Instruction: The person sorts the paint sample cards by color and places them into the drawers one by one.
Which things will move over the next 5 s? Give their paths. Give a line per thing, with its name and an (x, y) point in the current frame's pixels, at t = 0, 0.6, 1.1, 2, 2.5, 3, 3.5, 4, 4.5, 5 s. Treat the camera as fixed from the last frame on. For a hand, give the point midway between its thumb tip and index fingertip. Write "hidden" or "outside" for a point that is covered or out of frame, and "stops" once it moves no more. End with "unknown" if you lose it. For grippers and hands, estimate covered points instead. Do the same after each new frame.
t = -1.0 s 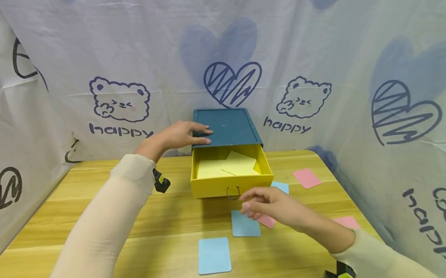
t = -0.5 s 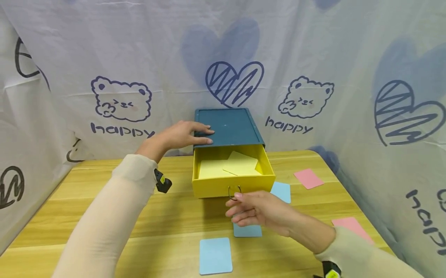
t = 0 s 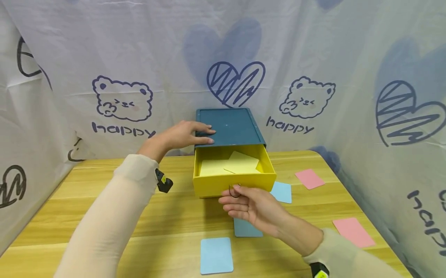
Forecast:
yellow top drawer: (234, 173) (232, 163) (230, 156) stops
teal drawer: hidden (220, 177) (220, 177) (220, 177) (229, 173) (229, 175) (231, 182) (233, 193) stops
right hand: (227, 187) (226, 170) (225, 158) (227, 166) (231, 178) (224, 179) (225, 195) (227, 216) (232, 228) (258, 219)

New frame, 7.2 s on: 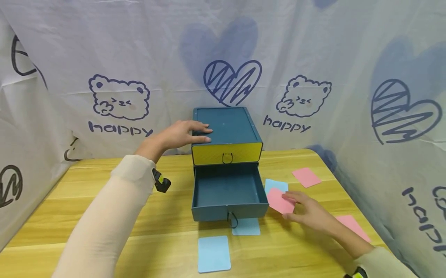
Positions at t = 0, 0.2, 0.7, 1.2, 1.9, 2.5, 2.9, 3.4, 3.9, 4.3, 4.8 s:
pink paint sample card: (281, 202) (285, 192) (271, 180) (231, 182) (214, 185) stops
right hand: (278, 201) (282, 193) (270, 183) (235, 185) (222, 179) (254, 173) (280, 167) (299, 166) (301, 173) stops

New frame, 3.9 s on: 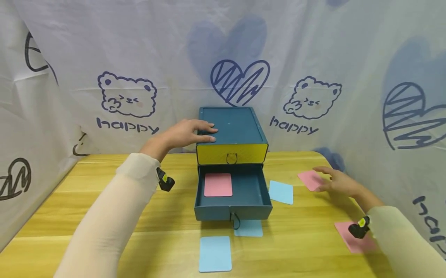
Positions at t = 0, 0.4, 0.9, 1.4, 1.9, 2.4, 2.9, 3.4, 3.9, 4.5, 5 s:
pink paint sample card: (312, 180) (313, 180) (312, 180) (311, 181) (314, 185) (314, 186) (311, 176) (293, 173) (259, 177) (245, 182) (245, 183)
right hand: (307, 176) (308, 177) (306, 175) (304, 179) (303, 182) (303, 182) (300, 174) (283, 172) (252, 177) (243, 182) (263, 183)

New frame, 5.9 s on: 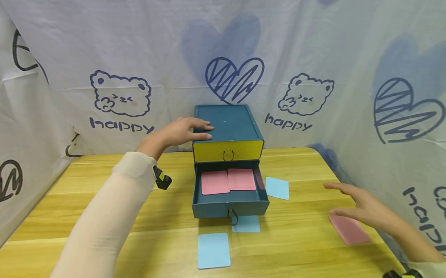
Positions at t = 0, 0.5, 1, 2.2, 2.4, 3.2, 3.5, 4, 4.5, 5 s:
pink paint sample card: (350, 229) (350, 229) (349, 231) (350, 237) (348, 238) (307, 196) (272, 187) (245, 184) (238, 190) (240, 188)
right hand: (319, 194) (335, 213) (337, 222) (333, 229) (332, 230) (292, 192) (264, 183) (236, 182) (233, 187) (238, 189)

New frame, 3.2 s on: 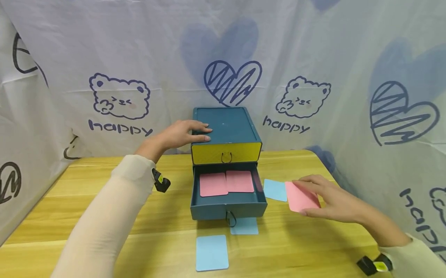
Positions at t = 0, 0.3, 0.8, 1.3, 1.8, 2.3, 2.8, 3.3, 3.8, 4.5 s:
teal drawer: (229, 193) (229, 193) (229, 193) (229, 193) (229, 193) (229, 193) (229, 193) (229, 192) (228, 185) (227, 175)
pink paint sample card: (303, 197) (270, 188) (242, 185) (235, 191) (238, 189) (238, 189) (238, 189) (238, 189) (238, 189) hidden
right hand: (290, 194) (261, 184) (234, 184) (231, 188) (236, 191) (240, 217) (231, 224) (222, 215) (222, 200) (220, 180)

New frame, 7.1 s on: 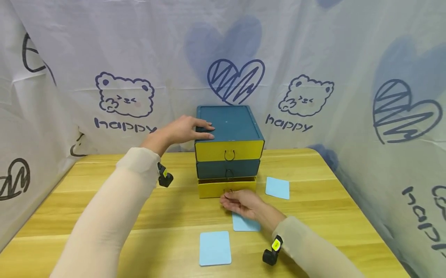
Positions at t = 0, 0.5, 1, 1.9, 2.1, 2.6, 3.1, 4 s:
light blue paint sample card: (245, 221) (245, 221) (245, 221) (248, 223) (253, 227) (252, 230) (256, 242) (237, 192)
right hand: (223, 192) (224, 205) (231, 214) (245, 229) (249, 229) (249, 228) (250, 234) (234, 192)

